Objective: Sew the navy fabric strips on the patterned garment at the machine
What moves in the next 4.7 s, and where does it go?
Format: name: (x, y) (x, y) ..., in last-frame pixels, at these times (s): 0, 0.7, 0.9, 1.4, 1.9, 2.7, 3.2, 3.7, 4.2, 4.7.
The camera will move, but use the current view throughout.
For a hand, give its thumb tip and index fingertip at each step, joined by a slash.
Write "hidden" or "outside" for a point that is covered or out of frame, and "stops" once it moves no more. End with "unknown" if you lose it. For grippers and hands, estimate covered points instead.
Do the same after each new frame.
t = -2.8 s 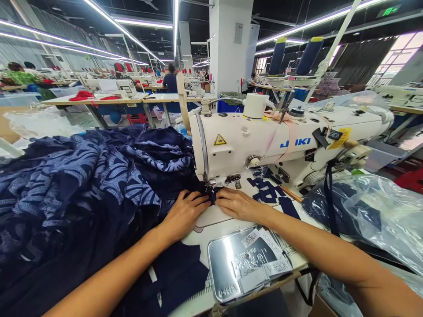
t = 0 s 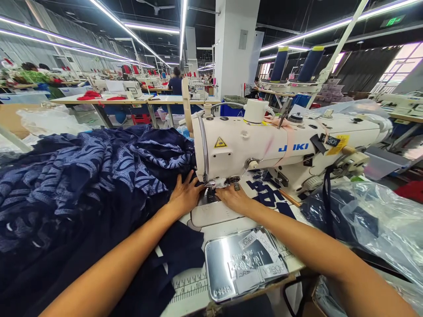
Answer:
navy patterned garment piece: (174, 180) (175, 195) (175, 195) (170, 174) (175, 165) (176, 162) stops
navy patterned garment piece: (176, 251) (143, 306) (142, 307) outside (138, 271) (154, 268) (166, 228) (158, 256) (156, 265) (158, 262)
small navy fabric strip: hidden hidden hidden hidden hidden (264, 207) (255, 202) (226, 203) (222, 203) (213, 203)
left hand: (198, 191)/(205, 188) (169, 237)/(186, 225) (158, 248)/(162, 247) outside (182, 230)/(178, 227) (217, 210)/(213, 213) (219, 208)/(205, 217) (201, 210)/(208, 214) (201, 221)/(214, 213) (200, 221)/(213, 216)
right hand: (219, 191)/(219, 194) (220, 201)/(218, 202) (203, 225)/(196, 220) (147, 190)/(151, 187) (159, 182)/(158, 175) outside (249, 182)/(250, 183) (225, 206)/(225, 201) (227, 203)/(227, 205) (216, 199)/(216, 204)

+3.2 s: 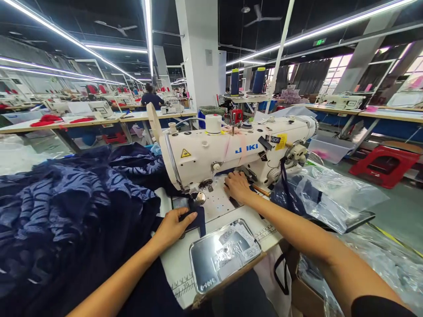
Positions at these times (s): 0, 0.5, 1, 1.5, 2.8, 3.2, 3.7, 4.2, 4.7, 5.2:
navy patterned garment piece: (147, 238) (144, 270) (146, 279) (149, 277) (145, 277) (146, 279) (153, 277) (150, 275) (154, 281) (151, 280)
small navy fabric strip: (233, 201) (207, 207) (203, 207) (195, 210) (195, 208) (196, 208) (197, 206) (190, 204) stops
left hand: (197, 212)/(186, 223) (183, 218)/(191, 221) (184, 228)/(197, 218) (184, 229)/(196, 222) (185, 221)/(193, 221) (185, 219)/(195, 219) (189, 213)/(195, 215) (179, 213)/(188, 213) (182, 215)/(194, 210) (182, 216)/(193, 211)
right hand: (226, 184)/(227, 185) (207, 210)/(206, 205) (208, 207)/(208, 209) (198, 206)/(198, 210) (204, 206)/(195, 206) (205, 204)/(195, 205) (205, 201)/(195, 201) (199, 212)/(195, 212) stops

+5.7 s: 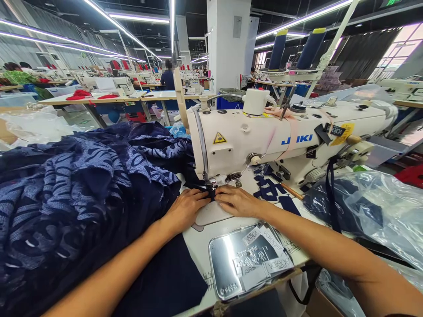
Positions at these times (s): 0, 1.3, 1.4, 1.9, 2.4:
navy patterned garment piece: (169, 262) (174, 253) stops
left hand: (200, 204)/(212, 201) (193, 195)/(205, 187) (193, 194)/(205, 187) (194, 191)/(205, 188) (195, 190)/(205, 187)
right hand: (220, 204)/(213, 202) (220, 189)/(222, 191) (219, 190)/(221, 190) (217, 190)/(218, 191) (218, 188)/(216, 188)

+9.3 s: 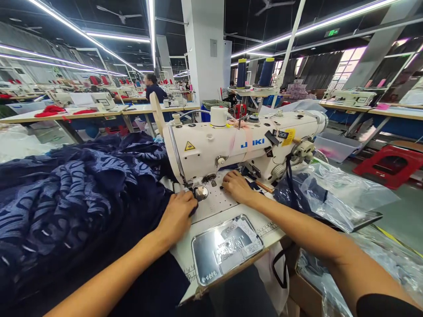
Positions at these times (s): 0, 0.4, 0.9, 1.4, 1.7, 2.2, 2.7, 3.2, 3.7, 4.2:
navy patterned garment piece: (153, 264) (157, 272) (161, 304) (163, 302) (158, 301) (156, 295) (156, 289) (156, 281) (158, 277) (157, 275)
small navy fabric strip: (223, 186) (208, 199) (204, 211) (206, 211) (201, 208) (200, 206) stops
left hand: (190, 208)/(194, 215) (186, 223)/(201, 214) (198, 236)/(201, 227) (197, 233)/(202, 227) (195, 232)/(199, 227) (194, 230)/(198, 224) (193, 228)/(198, 222) (189, 224)/(200, 216) (186, 223)/(200, 216) (185, 223)/(199, 218)
right hand: (223, 187)/(225, 190) (209, 202)/(209, 200) (214, 208)/(210, 213) (212, 211)/(208, 213) (206, 207)/(209, 209) (206, 204)/(207, 207) (204, 202)/(206, 205) (206, 198)/(206, 200) (201, 200)/(202, 203) (202, 200)/(200, 204)

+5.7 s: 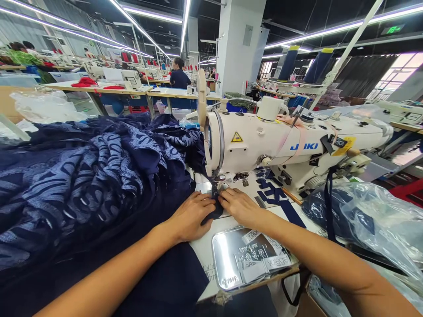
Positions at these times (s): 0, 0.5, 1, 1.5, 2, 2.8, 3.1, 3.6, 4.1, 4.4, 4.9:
navy patterned garment piece: (172, 262) (177, 261) (178, 258) (179, 259) (177, 253) (179, 254) (179, 255) (178, 250) (177, 246) (175, 240) (178, 249)
small navy fabric strip: (217, 205) (221, 200) (221, 199) (221, 196) (216, 192) (217, 190) (217, 191) (217, 190) (215, 187) (217, 191) (215, 188)
left hand: (211, 219)/(217, 213) (214, 209)/(219, 208) (215, 206)/(220, 205) (214, 203)/(219, 202) (205, 203)/(214, 206) (207, 201)/(219, 198) (205, 207)/(218, 199) (203, 204)/(217, 198) (202, 197)/(216, 194) (201, 191)/(213, 191) (200, 194)/(205, 187)
right hand: (225, 204)/(220, 203) (227, 196)/(217, 193) (228, 194)/(217, 191) (229, 192)/(217, 188) (225, 196)/(220, 192) (226, 199)/(221, 201) (226, 201)/(219, 199) (225, 202)/(218, 200) (223, 201)/(217, 195) (223, 196)/(217, 191) (222, 185)/(218, 187)

